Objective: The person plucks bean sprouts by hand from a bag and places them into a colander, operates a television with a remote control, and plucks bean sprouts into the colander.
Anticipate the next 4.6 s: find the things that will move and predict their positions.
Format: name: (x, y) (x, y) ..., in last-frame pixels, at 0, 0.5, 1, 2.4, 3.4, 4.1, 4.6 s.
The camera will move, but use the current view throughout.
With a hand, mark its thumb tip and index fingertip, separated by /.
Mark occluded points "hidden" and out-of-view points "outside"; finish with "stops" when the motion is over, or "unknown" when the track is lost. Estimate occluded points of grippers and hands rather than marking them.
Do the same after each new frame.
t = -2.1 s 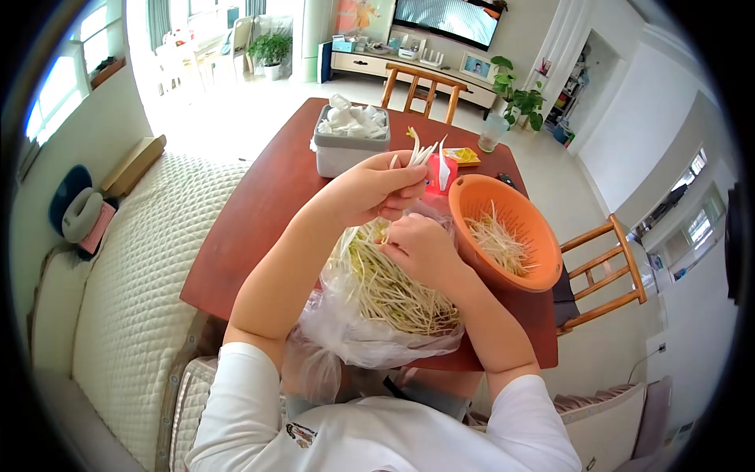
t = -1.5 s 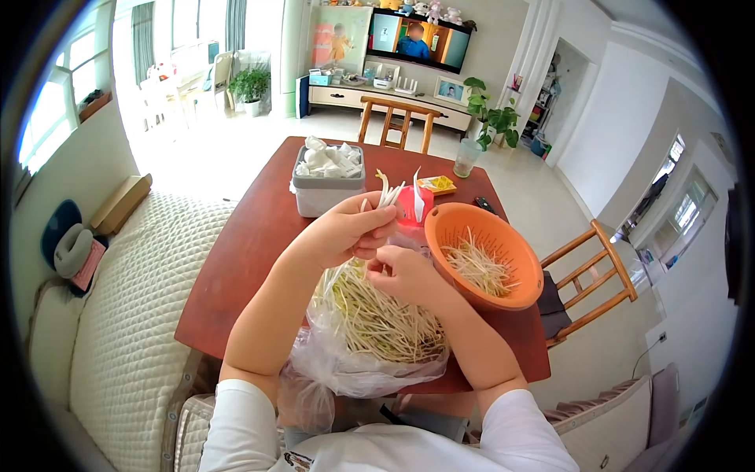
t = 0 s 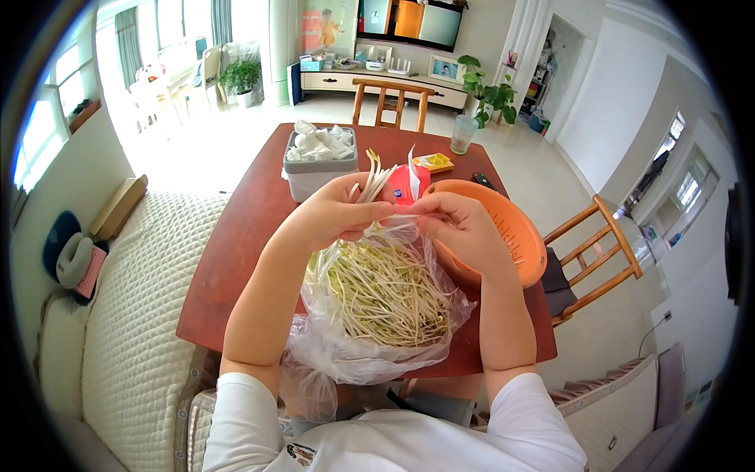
bunch of bean sprouts: (370, 189) (373, 192) (389, 209) (388, 207) (377, 195) (363, 199) (366, 178)
single bean sprout: (402, 217) (408, 218) (410, 232) (421, 217) hidden hidden hidden
left hand: (391, 205)/(386, 203) (390, 209)/(386, 210) (408, 230)/(406, 228) (407, 224)/(405, 230) (392, 204)/(391, 213) (371, 168)/(380, 182) (377, 174)/(377, 191)
right hand: (420, 224)/(410, 212) (432, 220)/(422, 211) (419, 234)/(414, 218) (440, 218)/(446, 205) (438, 211)/(434, 210) (409, 253)/(410, 249) (423, 243)/(425, 237)

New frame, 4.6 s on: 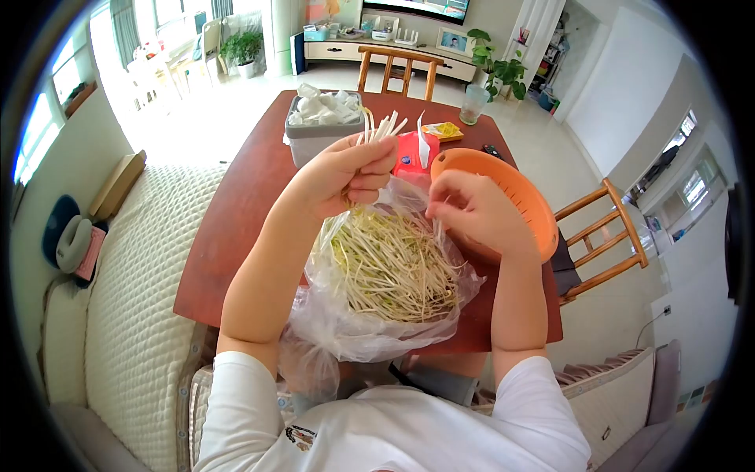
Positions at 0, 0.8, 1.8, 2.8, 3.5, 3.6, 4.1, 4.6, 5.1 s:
bunch of bean sprouts: (375, 139) (398, 163) (413, 173) (450, 177) (513, 191) (504, 194) (508, 213) hidden hidden
left hand: (387, 135)/(387, 153) (418, 171)/(417, 176) (428, 178)/(425, 193) (461, 175)/(469, 197) (530, 175)/(530, 189) (519, 174)/(517, 189) (519, 168)/(503, 180) (496, 182)/(494, 197) (353, 276)/(349, 240)
right hand: (435, 212)/(438, 206) (441, 189)/(446, 178) (461, 172)/(469, 161) (475, 169)/(469, 162) (342, 257)/(329, 233) (346, 244)/(337, 222) (364, 240)/(347, 217) (413, 242)/(407, 229) (440, 296)/(437, 281)

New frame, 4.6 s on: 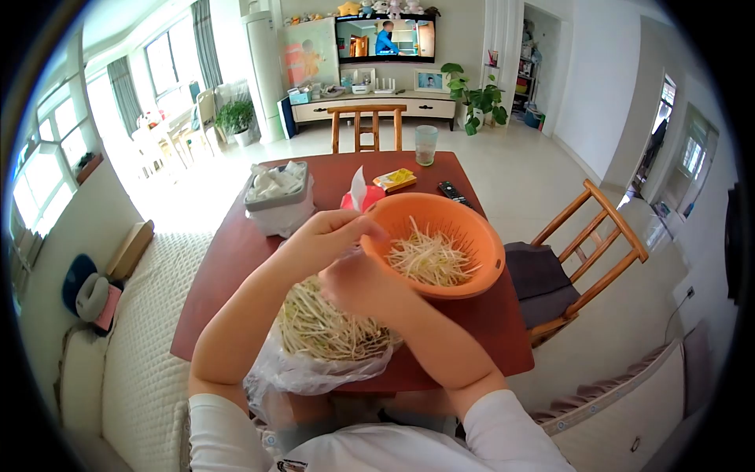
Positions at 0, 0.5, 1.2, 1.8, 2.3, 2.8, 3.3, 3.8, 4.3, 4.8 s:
single bean sprout: hidden hidden hidden (311, 269) (312, 281) (294, 264) (307, 280) (425, 220) hidden hidden
left hand: (368, 226)/(380, 239) (286, 322)/(280, 293) (278, 287)/(280, 283) (305, 297)/(304, 291) (310, 305)/(312, 293) (297, 287)/(301, 282) (307, 293)/(316, 278) (272, 291)/(277, 288) (270, 300)/(272, 293) (266, 312)/(274, 296)
right hand: (336, 290)/(333, 279) (365, 336)/(362, 322) (309, 308)/(319, 305) (333, 238)/(336, 236) (325, 267)/(327, 258) (326, 285)/(326, 269) (313, 274)/(307, 268) (425, 200)/(420, 195) (331, 274)/(324, 265) (292, 322)/(288, 321)

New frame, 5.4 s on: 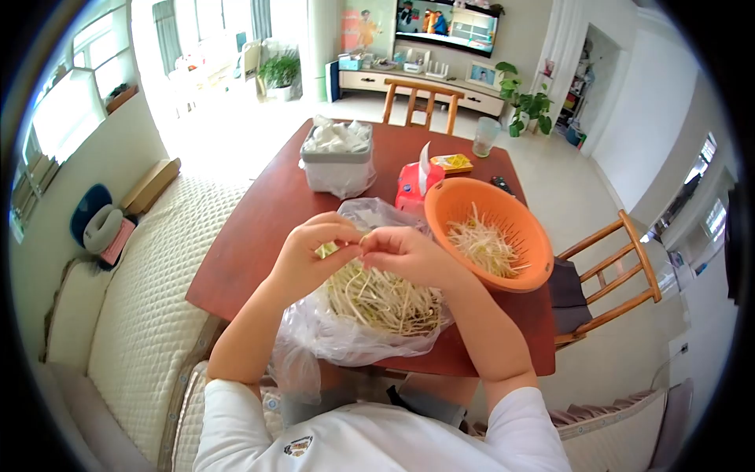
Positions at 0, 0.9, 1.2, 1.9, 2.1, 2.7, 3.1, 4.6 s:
single bean sprout: hidden (382, 240) (380, 242) (354, 221) (367, 229) (472, 192) (478, 209) hidden
left hand: (352, 251)/(359, 243) (377, 252)/(380, 251) (376, 252)/(381, 249) (355, 233)/(357, 228) (367, 238)/(369, 233) (348, 267)/(351, 263) (338, 279)/(340, 271) (361, 279)/(360, 245)
right hand: (364, 261)/(360, 257) (401, 241)/(401, 229) (395, 240)/(398, 230) (388, 244)/(387, 231) (377, 256)/(377, 245) (475, 200)/(470, 201) (482, 218)/(485, 220) (406, 237)/(408, 230)

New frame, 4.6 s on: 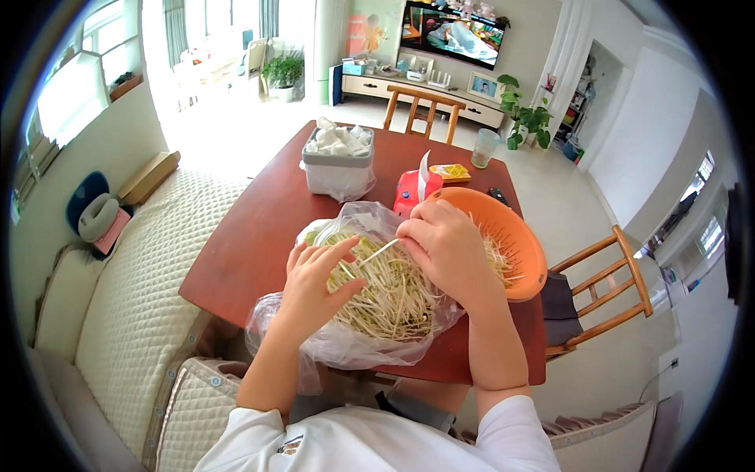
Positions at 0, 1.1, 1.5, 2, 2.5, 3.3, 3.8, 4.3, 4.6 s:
single bean sprout: (377, 253) (343, 242) (324, 237) (323, 247) hidden hidden hidden hidden hidden
curved bean sprout: hidden hidden hidden (374, 255) (385, 265) (379, 253) (375, 257) (365, 252) (363, 267)
left hand: (359, 282)/(359, 248) (345, 266)/(345, 259) (328, 263)/(330, 253) (325, 259)/(328, 254) (373, 278)/(374, 270) (366, 275)/(372, 272) (354, 272)/(363, 273) (348, 269)/(360, 268) (354, 280)/(367, 272)
right hand: (405, 242)/(408, 236) (407, 242)/(406, 234) (376, 274)/(374, 264) (398, 239)/(402, 237) (398, 253)/(403, 247) (409, 244)/(412, 234) (412, 253)/(406, 250) (381, 268)/(371, 244) (371, 277)/(360, 264)

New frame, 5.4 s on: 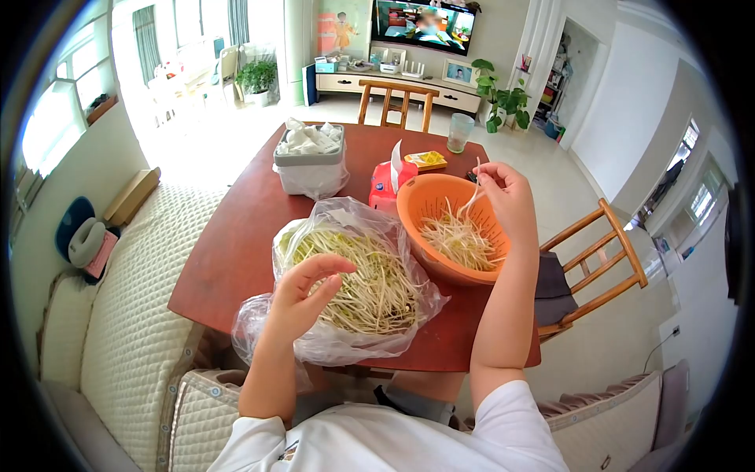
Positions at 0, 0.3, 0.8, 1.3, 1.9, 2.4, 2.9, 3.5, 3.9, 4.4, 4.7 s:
black remote control: (472, 177) (472, 177) (472, 177) (472, 177) (472, 177) (487, 179) (539, 154) (535, 164) (550, 164) (566, 166) (578, 181)
left hand: (338, 279)/(347, 266) (338, 281)/(347, 267) (309, 272)/(317, 261) (295, 280)/(301, 268) (245, 262)/(258, 272) (251, 264)/(262, 272) (254, 264)/(263, 275) (248, 272)/(258, 280) (245, 285)/(255, 292) stops
right hand: (481, 175)/(477, 173) (481, 177)/(479, 174) (352, 273)/(362, 263) (389, 255)/(364, 213) (509, 199)/(511, 196) (490, 198)/(495, 195) (537, 161)/(543, 163) (549, 157)/(542, 171) (559, 153)/(560, 171) (576, 147)/(582, 176) (586, 163)/(595, 197)

